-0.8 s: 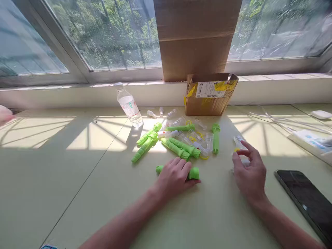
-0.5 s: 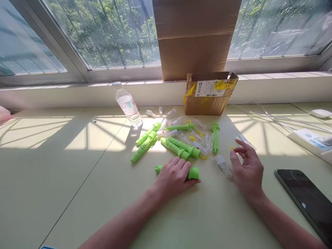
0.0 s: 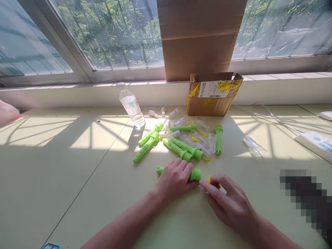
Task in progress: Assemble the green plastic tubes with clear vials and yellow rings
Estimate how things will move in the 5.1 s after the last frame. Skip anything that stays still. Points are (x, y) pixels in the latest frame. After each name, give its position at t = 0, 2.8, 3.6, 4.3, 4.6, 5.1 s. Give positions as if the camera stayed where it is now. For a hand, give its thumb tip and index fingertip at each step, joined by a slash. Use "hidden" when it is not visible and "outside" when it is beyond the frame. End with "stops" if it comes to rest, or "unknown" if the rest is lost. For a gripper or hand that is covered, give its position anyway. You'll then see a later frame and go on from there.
green plastic tube: (181, 173) (179, 174) (179, 173) (178, 173) (183, 174) (169, 118)
yellow ring: (209, 180) hidden hidden (223, 124) (224, 124) (227, 124)
clear vial with white cap: (222, 189) (207, 117) (206, 117) (213, 117) stops
left hand: (201, 181)/(189, 174) (202, 183)/(188, 175) (202, 181)/(188, 174) (201, 180)/(188, 173) (208, 184)/(192, 175) (190, 118)/(174, 122)
right hand: (214, 191)/(202, 184) (208, 119)/(214, 119) (208, 116)/(215, 118) (224, 121)/(223, 115) (229, 127)/(229, 121) (231, 127)/(230, 121)

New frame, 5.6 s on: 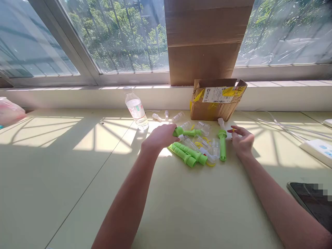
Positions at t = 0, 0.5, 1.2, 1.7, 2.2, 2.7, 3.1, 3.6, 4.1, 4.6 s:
green plastic tube: (166, 135) (174, 132) (182, 132) (182, 136) (183, 135) (182, 136) (182, 137) (181, 134) (181, 134) (177, 133)
yellow ring: (233, 130) (226, 128) (214, 128) (208, 136) (206, 139) (203, 139) (202, 138) (203, 135) (201, 135) (196, 133)
left hand: (179, 140)/(175, 135) (186, 137)/(183, 130) (190, 136)/(190, 128) (190, 143)/(190, 138) (191, 143)/(191, 138) (189, 144)/(188, 140) (189, 143)/(189, 139) (190, 142)/(190, 137) (190, 142)/(190, 137) (185, 139)/(186, 135)
right hand: (234, 133)/(231, 127) (226, 127)/(230, 120) (215, 126)/(213, 125) (206, 133)/(206, 131) (204, 134)/(204, 129) (202, 133)/(201, 127) (202, 133)/(200, 126) (202, 130)/(201, 130) (200, 132)/(200, 130) (196, 133)/(196, 133)

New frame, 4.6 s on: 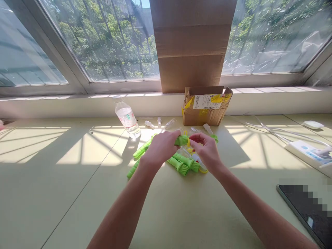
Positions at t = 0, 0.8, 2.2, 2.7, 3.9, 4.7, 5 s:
left hand: (178, 146)/(178, 142) (179, 144)/(178, 141) (177, 146)/(181, 144) (177, 146)/(182, 144) (183, 145)/(195, 132) stops

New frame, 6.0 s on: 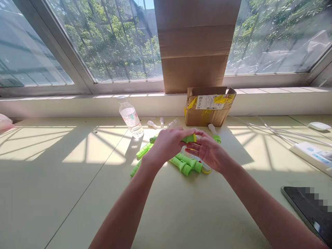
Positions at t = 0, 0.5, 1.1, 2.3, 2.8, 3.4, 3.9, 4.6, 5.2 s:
green plastic tube: (173, 139) (174, 139) (175, 139) (177, 138) (182, 136) (183, 138) (188, 137) stops
yellow ring: (195, 138) (195, 136) (193, 135) (196, 133) (201, 131) stops
left hand: (183, 140)/(197, 133) (186, 140)/(199, 132) (189, 143)/(198, 132) (193, 141)/(196, 138) (196, 139)/(191, 136) (200, 138)/(198, 141) (191, 146)/(194, 130) (189, 148)/(201, 133) (188, 149)/(203, 132)
right hand: (197, 140)/(194, 134) (197, 139)/(195, 132) (196, 140)/(195, 134) (199, 140)/(193, 131) (203, 136)/(200, 130) stops

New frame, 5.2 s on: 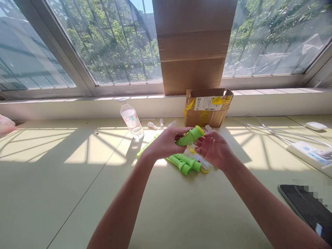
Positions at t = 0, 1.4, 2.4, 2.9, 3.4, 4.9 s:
green plastic tube: (185, 140) (187, 135) (188, 135) (189, 133) stops
left hand: (187, 149)/(201, 132) (181, 127)/(181, 136) (197, 136)/(187, 141) (198, 141)/(186, 138) (197, 139)/(188, 141) (197, 135)/(187, 142)
right hand: (204, 135)/(200, 130) (205, 134)/(203, 129) (205, 134)/(202, 128) (207, 133)/(206, 128) (207, 134)/(205, 129) (206, 132)/(205, 131)

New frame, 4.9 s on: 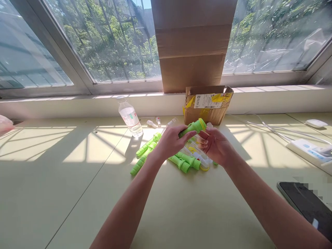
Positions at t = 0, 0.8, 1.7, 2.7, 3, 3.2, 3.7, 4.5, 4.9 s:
left hand: (197, 133)/(186, 140) (200, 140)/(189, 136) (197, 133)/(188, 144) (191, 127)/(180, 140) (187, 125)/(180, 141) (184, 124)/(178, 141) (183, 127)/(180, 145) (197, 133)/(191, 138) (198, 133)/(188, 141)

